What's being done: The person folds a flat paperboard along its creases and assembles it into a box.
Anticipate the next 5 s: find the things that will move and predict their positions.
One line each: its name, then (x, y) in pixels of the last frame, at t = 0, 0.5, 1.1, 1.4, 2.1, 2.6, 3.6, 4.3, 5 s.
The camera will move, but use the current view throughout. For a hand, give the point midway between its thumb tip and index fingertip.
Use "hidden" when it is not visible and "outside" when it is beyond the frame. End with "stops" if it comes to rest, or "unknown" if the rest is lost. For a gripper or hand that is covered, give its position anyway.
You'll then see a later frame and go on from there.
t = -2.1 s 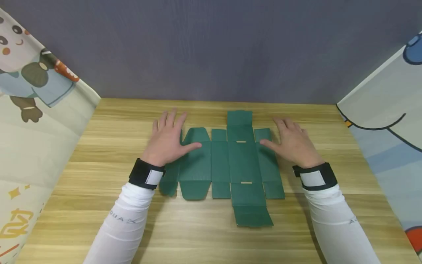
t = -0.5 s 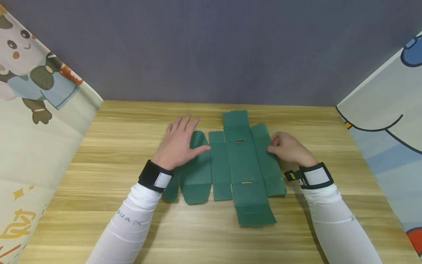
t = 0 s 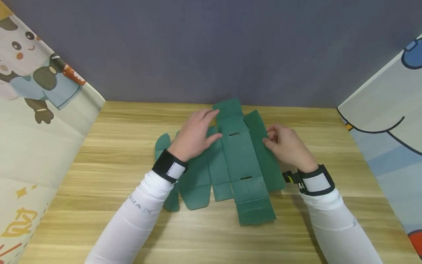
green paperboard box: (222, 160) (219, 161) (220, 161) (221, 160) (225, 159) (222, 150) (221, 154) (231, 146) (236, 145)
left hand: (222, 123) (247, 112) (247, 121) (246, 123) (248, 121) (216, 113) (212, 131) (214, 129) (217, 136)
right hand: (267, 136) (262, 133) (260, 135) (259, 138) (261, 131) (265, 129) (266, 133) (261, 116) (249, 113)

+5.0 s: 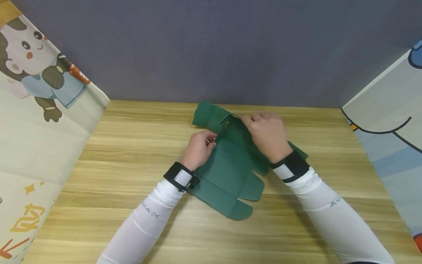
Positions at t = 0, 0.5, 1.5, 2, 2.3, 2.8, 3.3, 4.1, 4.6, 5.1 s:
left hand: (218, 139) (221, 136) (223, 133) (223, 133) (220, 133) (201, 136) (201, 128) (207, 141) (213, 143) (218, 148)
right hand: (251, 118) (245, 117) (242, 124) (240, 130) stops

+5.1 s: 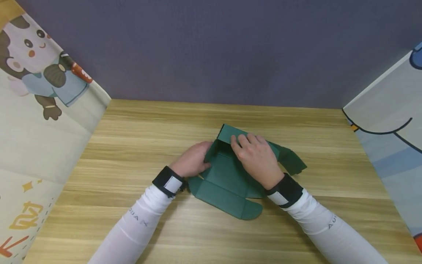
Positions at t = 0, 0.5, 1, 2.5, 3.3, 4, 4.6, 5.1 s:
green paperboard box: (233, 158) (233, 159) (238, 151) (235, 153) (238, 146) (238, 142) (231, 140) (233, 131)
left hand: (216, 156) (216, 149) (226, 139) (222, 133) (225, 121) (238, 117) (219, 114) (211, 112)
right hand: (237, 141) (238, 141) (240, 133) (238, 134) (238, 127) (242, 130) (241, 148) (253, 127)

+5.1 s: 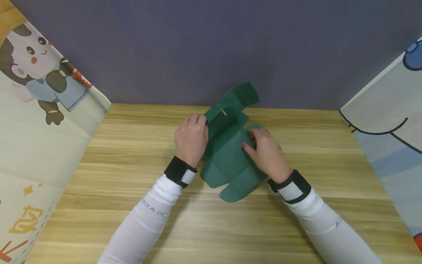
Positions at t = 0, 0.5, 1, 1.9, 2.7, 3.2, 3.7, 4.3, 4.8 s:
green paperboard box: (228, 141) (241, 142) (242, 143) (243, 138) (244, 138) (243, 140) (245, 137) (247, 132) (246, 132)
left hand: (206, 121) (214, 128) (216, 129) (217, 125) (217, 126) (217, 126) (221, 122) (218, 121) (217, 121)
right hand: (247, 137) (256, 120) (250, 120) (248, 117) (237, 98) (233, 110) (233, 107) (242, 95) (267, 76)

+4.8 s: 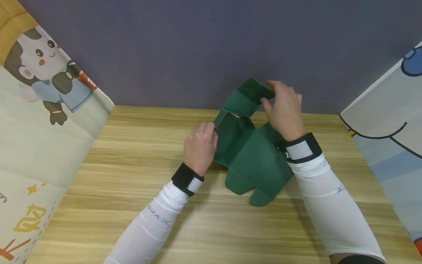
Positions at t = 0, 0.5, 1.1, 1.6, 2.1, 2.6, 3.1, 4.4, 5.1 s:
green paperboard box: (243, 143) (240, 148) (238, 150) (238, 152) (238, 153) (238, 157) (238, 159) (240, 160) (243, 153)
left hand: (215, 130) (210, 132) (209, 132) (209, 132) (210, 133) (211, 137) (213, 140) (217, 139) (230, 115)
right hand: (268, 89) (258, 103) (248, 117) (245, 128) (238, 135) (238, 129) (240, 128) (242, 130) (239, 124)

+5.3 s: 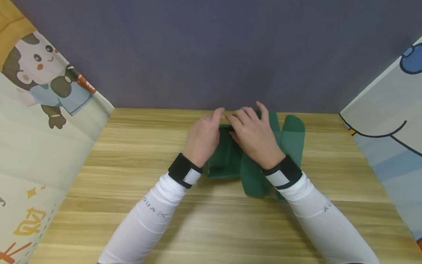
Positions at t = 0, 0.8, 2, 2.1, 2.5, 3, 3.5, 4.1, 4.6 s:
green paperboard box: (239, 153) (224, 132) (225, 138) (225, 140) (225, 144) (224, 147) (219, 157) stops
left hand: (221, 117) (193, 129) (204, 144) (203, 145) (202, 152) (202, 154) (195, 162) stops
right hand: (233, 124) (236, 160) (249, 154) (250, 155) (251, 160) (247, 162) (242, 174) stops

